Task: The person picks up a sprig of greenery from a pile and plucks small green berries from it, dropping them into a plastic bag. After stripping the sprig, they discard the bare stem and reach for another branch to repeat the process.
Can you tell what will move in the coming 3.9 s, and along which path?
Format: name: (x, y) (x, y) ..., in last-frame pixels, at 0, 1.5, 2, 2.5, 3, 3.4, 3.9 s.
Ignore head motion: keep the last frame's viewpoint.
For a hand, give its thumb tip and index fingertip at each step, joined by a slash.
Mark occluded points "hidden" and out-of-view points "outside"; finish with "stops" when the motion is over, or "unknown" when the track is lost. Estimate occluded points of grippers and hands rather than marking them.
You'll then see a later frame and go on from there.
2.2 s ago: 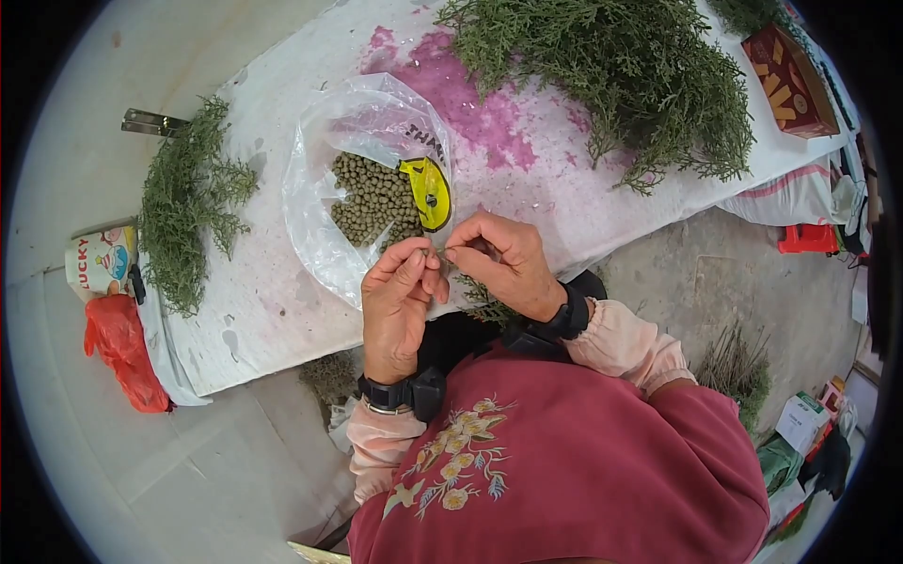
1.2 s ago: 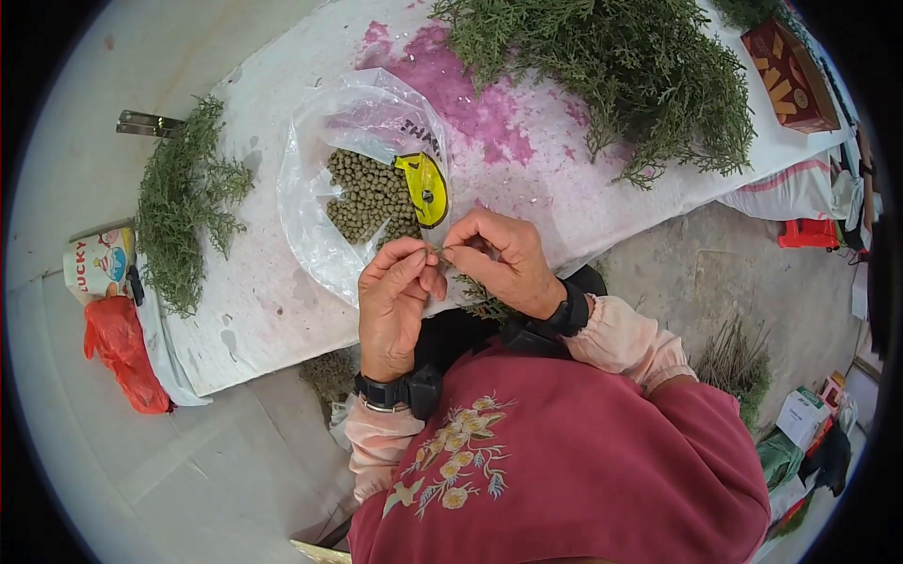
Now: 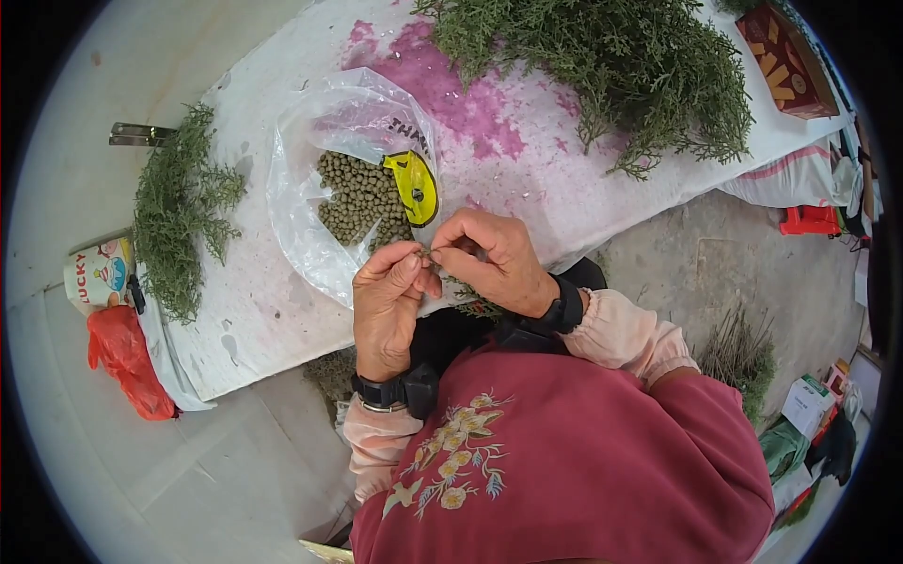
green cypress sprig: (476, 298) (471, 300) (473, 300) (472, 304) (471, 304) (468, 300) (440, 288)
right hand: (442, 254)/(444, 252) (445, 255)/(447, 254) (443, 254)/(445, 256) (445, 251)/(444, 253) (445, 252)/(443, 253) (442, 250)/(441, 254) (434, 233)/(419, 219)

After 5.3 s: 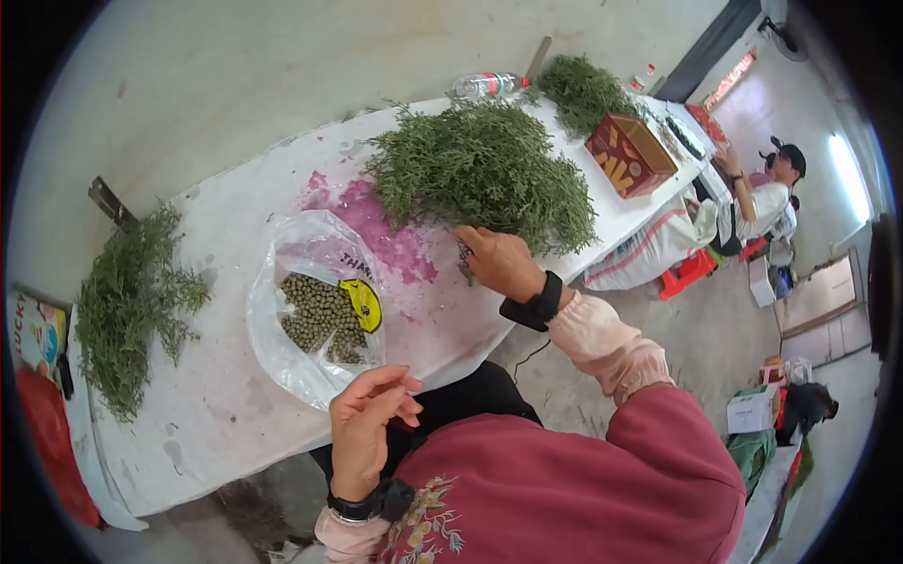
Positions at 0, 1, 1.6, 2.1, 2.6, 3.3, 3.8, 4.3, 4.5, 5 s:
green cypress sprig: (466, 259) (417, 420) (419, 399) (397, 381) (400, 378) (392, 390) stops
left hand: (389, 391)/(395, 368) (414, 376)/(433, 382) (396, 373)/(388, 364) (362, 344)/(358, 330) (357, 338)/(354, 331) (361, 347)/(366, 334) stops
right hand: (470, 251)/(460, 226) (429, 352)/(412, 340) (429, 347)/(421, 346) (399, 340)/(393, 337) (397, 342)/(392, 337) (391, 343)/(388, 341) stops

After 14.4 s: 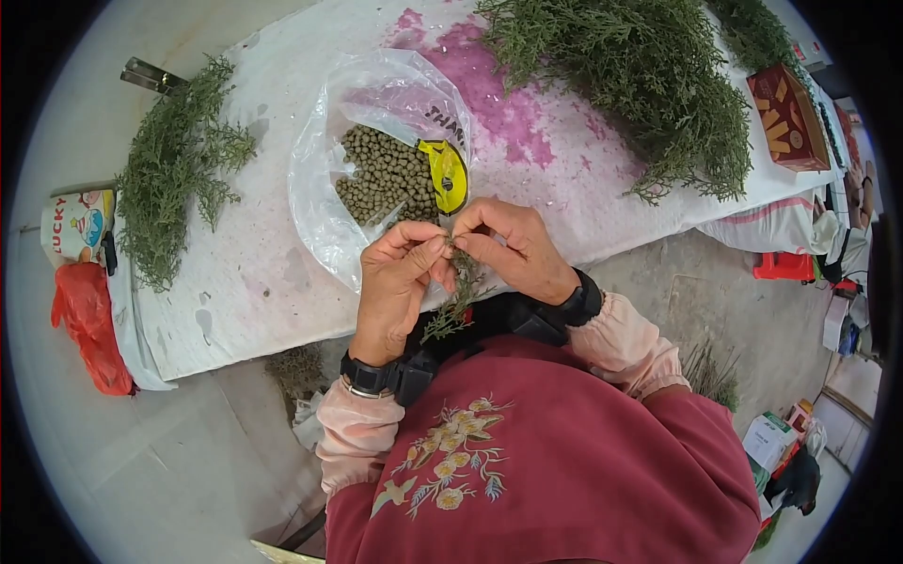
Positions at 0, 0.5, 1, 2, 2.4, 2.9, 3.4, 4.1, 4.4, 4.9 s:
green cypress sprig: (454, 300) (458, 302) (480, 273) hidden hidden hidden hidden hidden hidden hidden
green cypress sprig: hidden hidden hidden hidden hidden hidden hidden (540, 230) (540, 252) (481, 284)
slender green cypress sprig: hidden hidden hidden hidden hidden hidden hidden (529, 155) (547, 167) (575, 171)
left hand: (435, 238)/(439, 233) (438, 240)/(443, 235) (443, 282)/(454, 251) (98, 223)/(108, 218) (29, 228)/(42, 202) unknown
right hand: (466, 240)/(465, 238) (464, 240)/(462, 240) (517, 228)/(506, 229) (498, 9)/(498, 9) outside unknown

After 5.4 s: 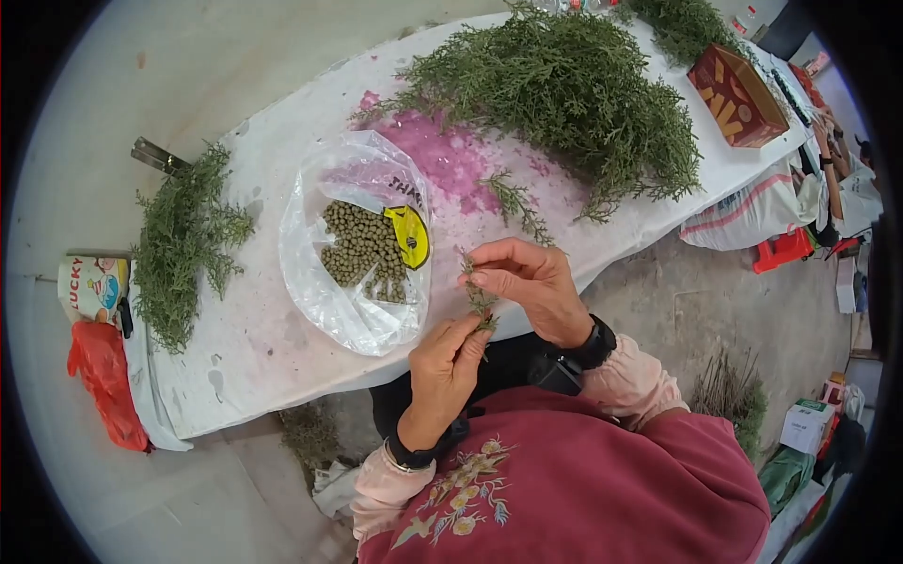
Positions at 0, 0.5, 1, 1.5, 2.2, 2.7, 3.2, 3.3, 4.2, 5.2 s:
green cypress sprig: (478, 299) (480, 329) (476, 343) (470, 323) (467, 324) (466, 325) (464, 325) (464, 325) (465, 331) (468, 338)
left hand: (488, 338)/(480, 313) (443, 307)/(443, 292) (419, 314)/(418, 310) (391, 281)/(386, 272) (389, 274)/(385, 265) (394, 272)/(391, 261) (388, 289)/(392, 279) (402, 290)/(410, 280) (404, 289)/(413, 277) (402, 283)/(417, 277)
right hand: (484, 280)/(473, 261) (479, 298)/(466, 291) (459, 319)/(450, 313) (453, 288)/(448, 284) (446, 291)/(442, 286) unknown

